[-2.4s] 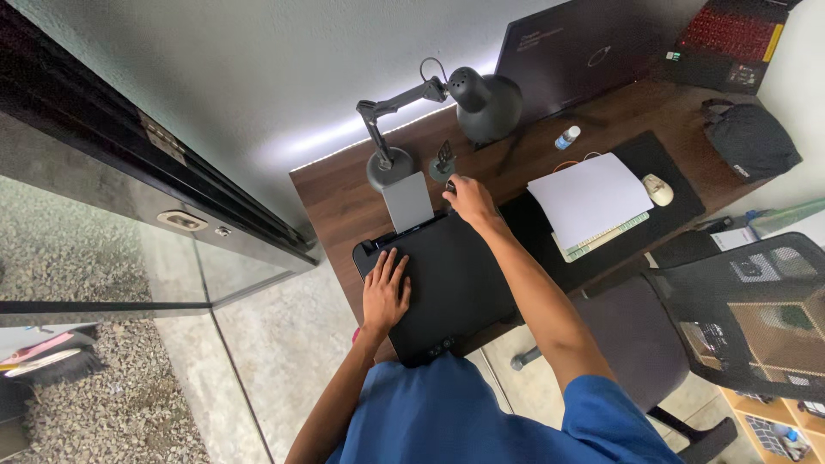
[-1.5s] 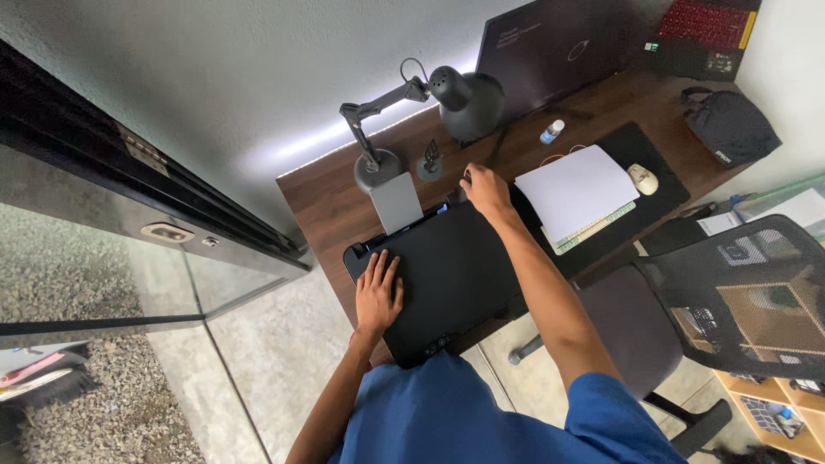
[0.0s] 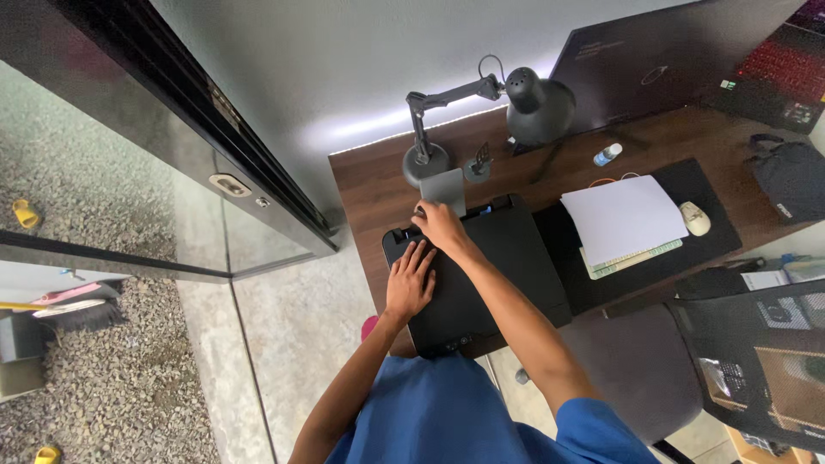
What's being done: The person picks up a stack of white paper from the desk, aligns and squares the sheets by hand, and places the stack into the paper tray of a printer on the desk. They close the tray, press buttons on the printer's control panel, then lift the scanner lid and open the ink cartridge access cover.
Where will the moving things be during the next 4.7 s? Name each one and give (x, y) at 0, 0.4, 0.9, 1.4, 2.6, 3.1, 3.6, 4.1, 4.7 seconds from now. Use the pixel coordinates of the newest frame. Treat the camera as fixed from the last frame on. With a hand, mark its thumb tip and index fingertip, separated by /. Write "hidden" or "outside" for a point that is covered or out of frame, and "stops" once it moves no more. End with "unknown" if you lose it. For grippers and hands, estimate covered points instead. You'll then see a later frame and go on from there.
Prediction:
small black dusting brush: (420, 213) (407, 226) (393, 230) (405, 230) (437, 193) (420, 208) (476, 205) (466, 220) (427, 224)
left hand: (432, 274)/(433, 249) (433, 274)/(431, 250) (433, 274)/(429, 253) (430, 277)/(433, 261) (395, 246)/(382, 233) stops
right hand: (412, 217)/(419, 210) (402, 229)/(405, 222) (389, 236)/(390, 229) (397, 239)/(398, 230) (434, 203)/(435, 189) (420, 224)/(419, 209) (481, 206)/(488, 199) (468, 221)/(470, 215) (429, 222)/(432, 216)

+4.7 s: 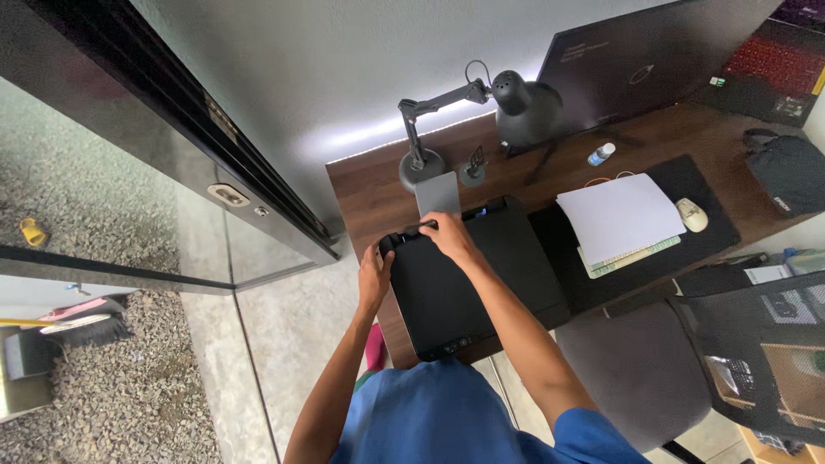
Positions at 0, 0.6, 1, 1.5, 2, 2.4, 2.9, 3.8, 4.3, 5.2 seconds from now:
small black dusting brush: (421, 228) (431, 230) (453, 224) (484, 218) (398, 249) (403, 264) (414, 279) (477, 340) (470, 361) (529, 343)
left hand: (391, 252)/(378, 239) (390, 253)/(378, 239) (390, 252)/(377, 240) (388, 253)/(378, 244) (370, 243)/(374, 240) (378, 242)/(376, 237) (382, 242)/(380, 235) (391, 249)/(387, 242) stops
right hand: (423, 226)/(426, 220) (434, 233)/(435, 224) (455, 225)/(458, 216) (478, 222)/(486, 222) (397, 251)/(405, 246) (406, 259)/(412, 259) (417, 277)/(425, 278) (464, 344)/(473, 341) (472, 363)/(479, 358) (527, 342)/(537, 343)

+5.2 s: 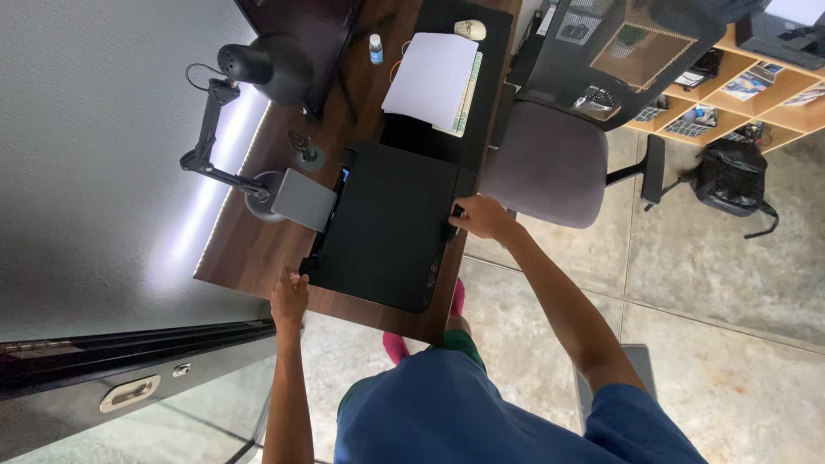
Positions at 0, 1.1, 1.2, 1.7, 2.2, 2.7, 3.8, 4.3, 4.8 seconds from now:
small black dusting brush: (454, 218) (442, 200) (440, 211) (418, 222) (362, 199) (345, 143) (344, 154) (411, 151) (484, 175)
left hand: (305, 276)/(298, 276) (303, 277)/(296, 276) (304, 277)/(296, 276) (304, 275)/(295, 274) (299, 276)/(289, 274) (298, 279)/(289, 278) (297, 278)/(288, 275) (295, 278)/(286, 275) (369, 270)/(364, 266)
right hand: (452, 220)/(458, 212) (436, 211)/(439, 196) (436, 216)/(440, 205) (414, 213)/(418, 214) (357, 193)/(362, 192) (341, 140)/(349, 135) (344, 157)/(346, 149) (405, 152)/(412, 144) (479, 177)/(489, 174)

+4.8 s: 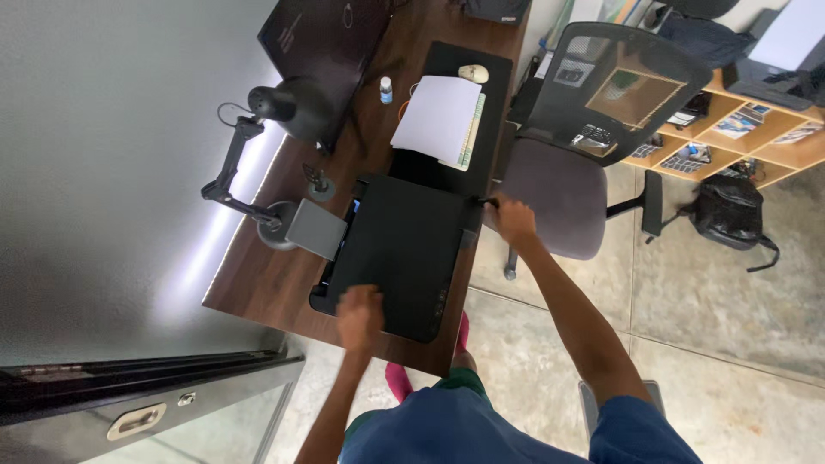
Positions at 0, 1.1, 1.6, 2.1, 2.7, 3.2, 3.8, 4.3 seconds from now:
small black dusting brush: (489, 202) (502, 263) (450, 254) (345, 294) (332, 301) (366, 196) (402, 179) (453, 206)
black scanner lid with white underside: (396, 253) (385, 224) (321, 208) (315, 204) (306, 211) (304, 210) (305, 207) (313, 204)
left hand: (378, 295)/(373, 291) (422, 237)/(408, 243) (298, 199)/(297, 190) (274, 231)/(270, 227) (256, 231)/(261, 236) (251, 233)/(259, 243) (254, 230)/(260, 239) (260, 224)/(267, 228)
right hand: (484, 204)/(494, 201) (509, 264)/(509, 264) (457, 255)/(458, 251) (344, 296)/(346, 284) (333, 302)/(335, 292) (358, 200)/(365, 194) (403, 176)/(406, 170) (459, 204)/(460, 202)

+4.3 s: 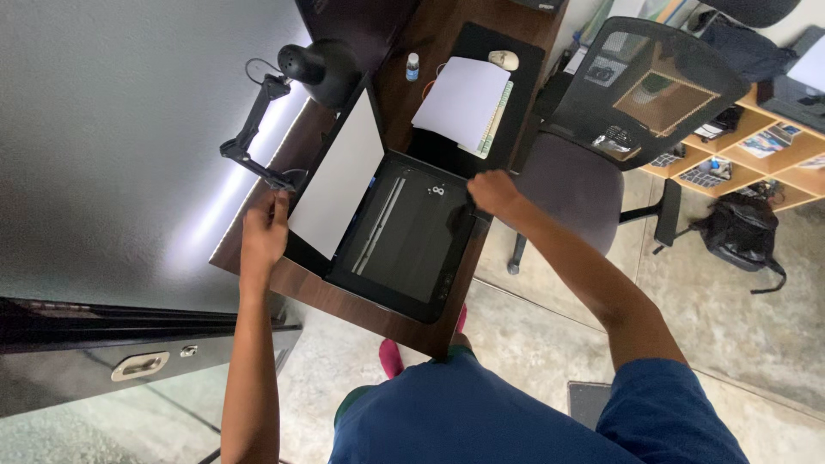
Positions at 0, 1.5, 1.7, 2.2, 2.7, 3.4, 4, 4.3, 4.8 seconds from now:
small black dusting brush: (472, 197) (443, 271) (435, 249) (326, 251) (309, 219) (393, 148) (341, 273) (389, 199) (394, 224)
left hand: (284, 192)/(288, 197) (293, 190)/(296, 196) (293, 192)/(295, 201) (249, 189)/(295, 192) (235, 191)/(298, 191) (233, 191)/(290, 193) (234, 191)/(290, 195) (237, 192)/(292, 198) (250, 191)/(295, 198)
right hand: (478, 196)/(479, 194) (444, 273)/(447, 264) (439, 251)/(450, 244) (344, 258)/(342, 243) (332, 223)/(329, 209) (396, 151)/(403, 140) (349, 273)/(349, 263) (384, 197)/(392, 198) (391, 224)/(401, 224)

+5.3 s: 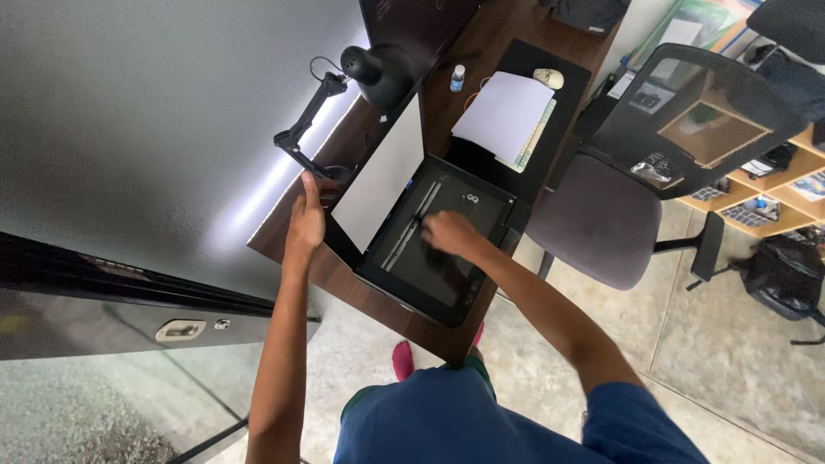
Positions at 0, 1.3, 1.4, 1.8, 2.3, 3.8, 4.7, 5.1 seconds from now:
small black dusting brush: (420, 226) (446, 276) (457, 268) (474, 290) (478, 292) (448, 167) (452, 184) (429, 274)
left hand: (302, 174)/(339, 188) (309, 171)/(338, 187) (310, 171)/(341, 187) (330, 173)/(346, 188) (332, 173)/(345, 186) (340, 194)/(339, 187) stops
right hand: (424, 240)/(430, 236) (447, 277)/(449, 268) (463, 264)/(471, 261) (481, 294)/(486, 286) (481, 296)/(482, 287) (446, 164)/(453, 160) (451, 182)/(456, 179) (437, 279)/(438, 271)

